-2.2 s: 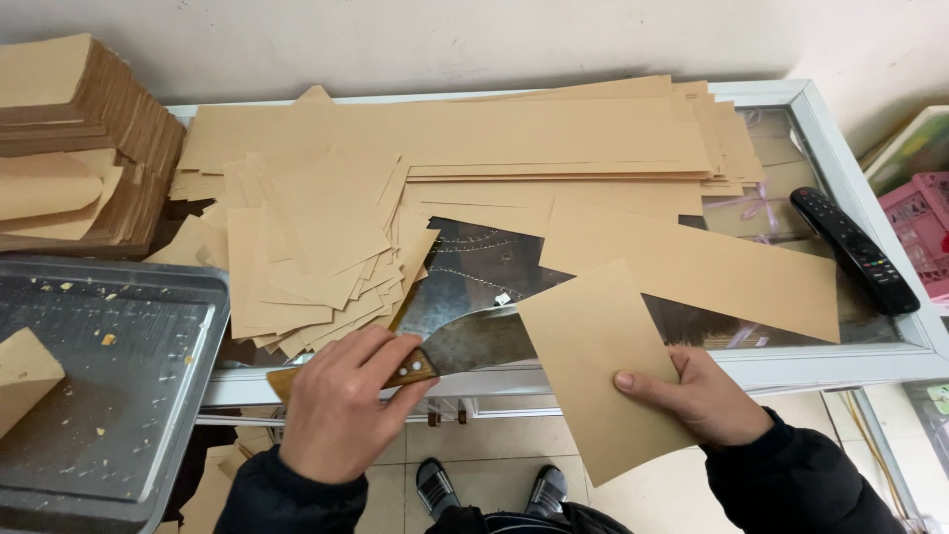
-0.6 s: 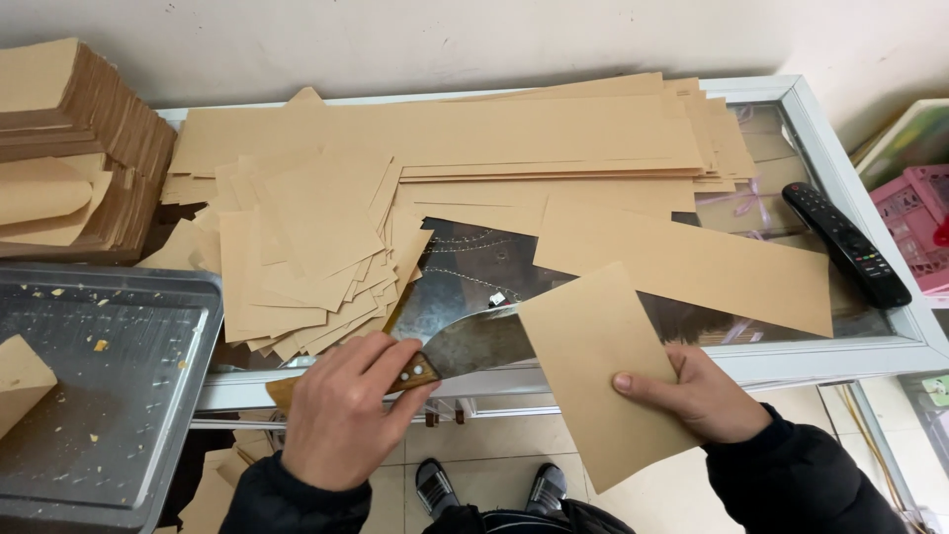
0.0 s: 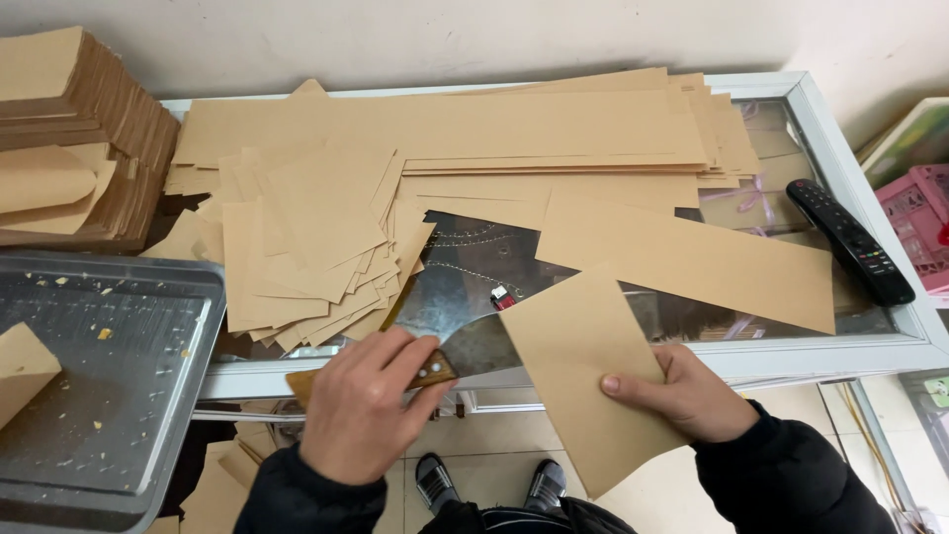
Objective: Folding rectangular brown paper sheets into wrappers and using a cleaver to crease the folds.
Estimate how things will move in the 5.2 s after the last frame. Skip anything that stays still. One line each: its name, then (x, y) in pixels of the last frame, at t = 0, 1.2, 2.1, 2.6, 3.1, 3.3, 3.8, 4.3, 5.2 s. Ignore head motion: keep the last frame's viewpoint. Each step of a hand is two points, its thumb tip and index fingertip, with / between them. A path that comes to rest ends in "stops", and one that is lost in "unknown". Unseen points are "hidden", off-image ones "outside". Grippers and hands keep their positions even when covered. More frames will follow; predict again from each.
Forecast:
cleaver with wooden handle: (474, 349) (470, 352) (477, 352) (470, 355) (462, 362) (480, 363) (472, 362) (473, 361) (456, 361)
left hand: (447, 381)/(430, 344) (442, 383)/(427, 345) (451, 381)/(436, 345) (442, 387)/(425, 347) (441, 393)/(421, 354) (453, 393)/(440, 354) (447, 393)/(431, 355) (449, 392)/(431, 355) (430, 396)/(414, 357)

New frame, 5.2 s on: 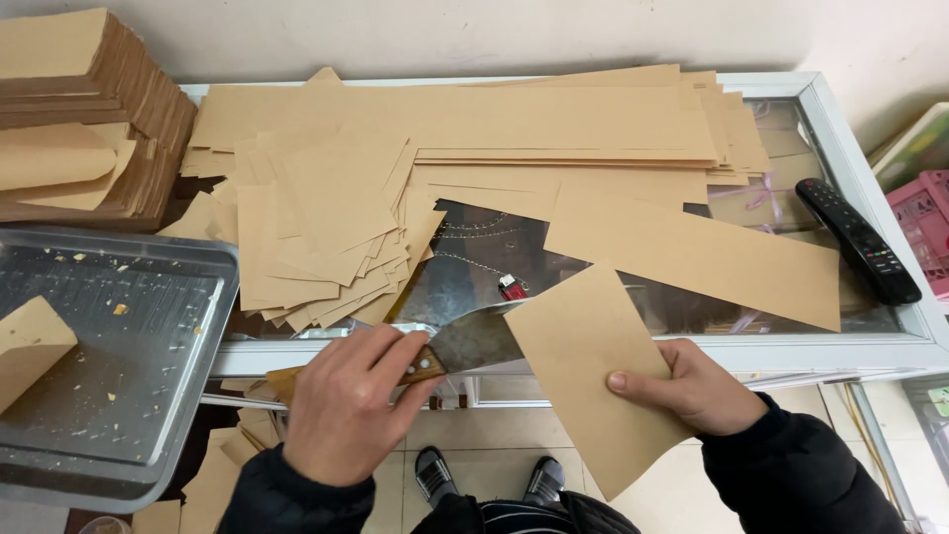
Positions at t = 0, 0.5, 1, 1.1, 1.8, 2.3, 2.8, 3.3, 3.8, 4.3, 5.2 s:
cleaver with wooden handle: (461, 344) (451, 345) (445, 348) (442, 349) (440, 355) (456, 351) (493, 339) (488, 348) (463, 349) (450, 346) (495, 347)
folded rectangular brown paper sheet: (602, 378) (614, 380) (610, 385) (613, 383) (604, 388) (602, 391) (580, 399) (576, 406) (593, 394) (602, 396) (589, 414)
left hand: (435, 378)/(420, 339) (428, 380)/(412, 339) (423, 383)/(409, 342) (418, 383)/(403, 343) (418, 388)/(402, 349) (430, 384)/(418, 342) (468, 375)/(457, 342) (465, 389)/(449, 359) (442, 383)/(423, 343) (430, 375)/(416, 338) (462, 377)/(452, 339)
right hand: (610, 381)/(595, 386) (621, 383)/(604, 386) (622, 387)/(607, 393) (624, 385)/(610, 391) (616, 392)/(603, 401) (614, 396)/(602, 404) (595, 402)/(579, 404) (594, 406)/(578, 409) (605, 396)/(590, 399) (616, 396)/(599, 397) (604, 412)/(585, 410)

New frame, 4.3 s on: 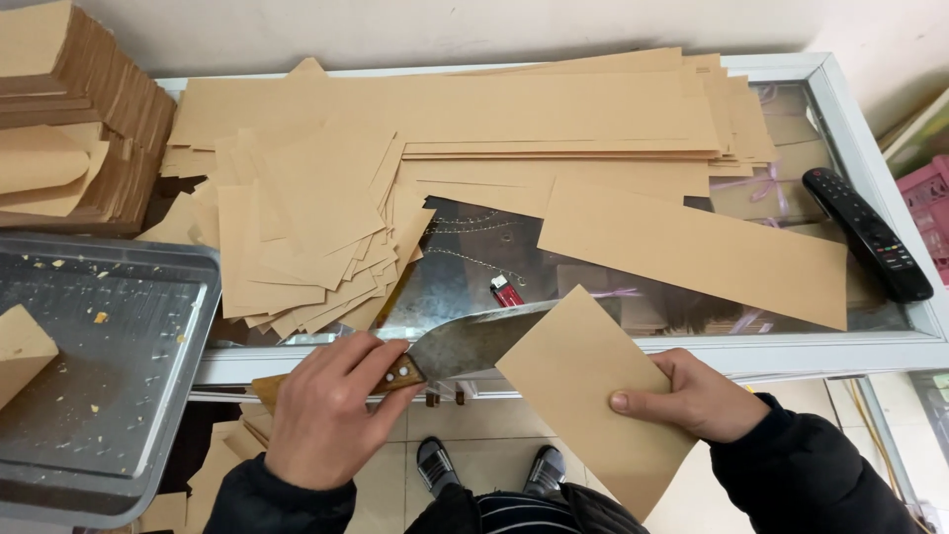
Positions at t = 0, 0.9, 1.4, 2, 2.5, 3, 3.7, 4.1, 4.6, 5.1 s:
cleaver with wooden handle: (443, 352) (490, 351) (490, 359) (401, 279) (425, 264) (423, 268) (423, 268) (423, 268) (423, 268) hidden
folded rectangular brown paper sheet: (601, 400) (587, 419) (588, 430) (621, 379) (577, 330) (334, 299) (326, 190) (326, 190) (326, 190) hidden
rectangular steel tray: (77, 366) (77, 366) (77, 366) (77, 366) (77, 366) (77, 366) (77, 366) (77, 366) (66, 419) outside
left hand: (421, 385)/(405, 347) (454, 386)/(443, 347) (454, 394)/(442, 354) (384, 333)/(365, 293) (434, 335)/(409, 289) (260, 381)/(211, 313) (208, 324)/(155, 272) (9, 501)/outside outside outside
right hand: (614, 403)/(597, 402) (602, 420)/(583, 415) (603, 434)/(589, 430) (639, 380)/(613, 397) (601, 337)/(578, 343) (382, 348)/(367, 355) (436, 381)/(414, 378) (418, 404)/(398, 405) (449, 460)/(429, 452) outside

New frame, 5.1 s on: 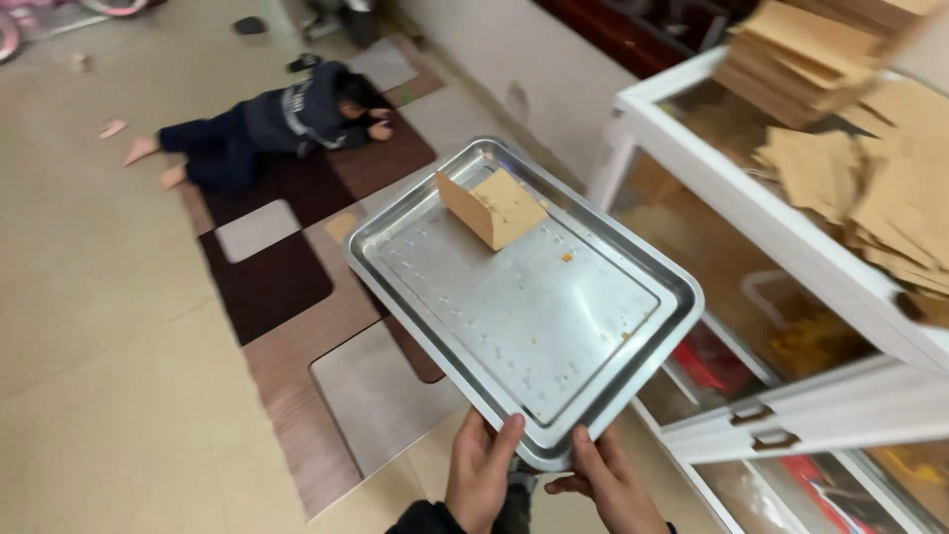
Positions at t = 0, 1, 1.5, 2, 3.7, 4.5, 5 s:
rectangular steel tray: (519, 294) outside outside outside hidden hidden hidden
left hand: (519, 414)/(517, 384) outside outside outside unknown

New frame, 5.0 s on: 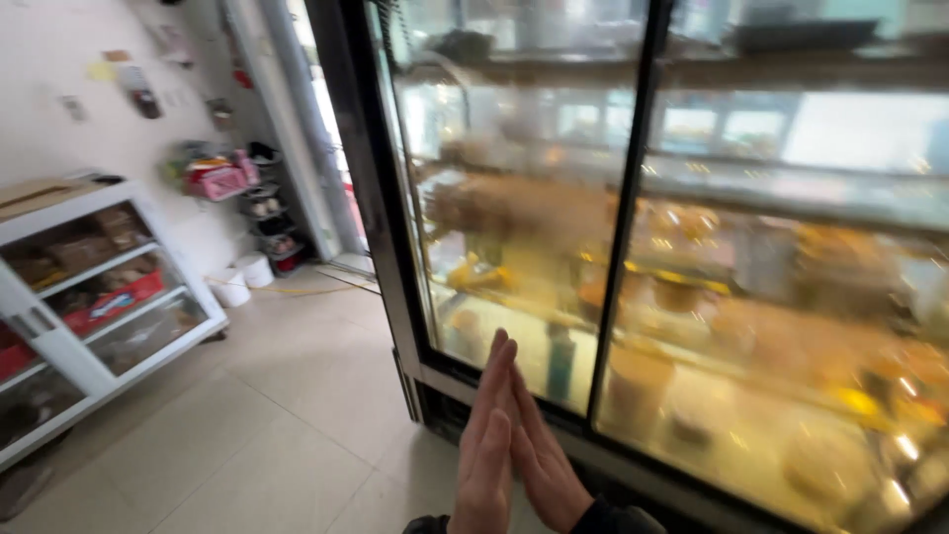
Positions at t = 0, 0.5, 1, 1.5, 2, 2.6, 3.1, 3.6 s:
left hand: (508, 411)/(513, 350) (524, 224)/(522, 208) (524, 186)/(507, 157) (446, 176)/(430, 154) (237, 226)/(209, 216) (76, 218)/(80, 219) (34, 206)/(39, 206) (105, 167)/(98, 154)
right hand: (515, 423)/(508, 369) (521, 205)/(498, 174) (485, 203)/(463, 193) (450, 148)/(425, 136) (219, 212)/(185, 221) (92, 207)/(64, 208) (38, 191)/(12, 198) (86, 154)/(72, 171)

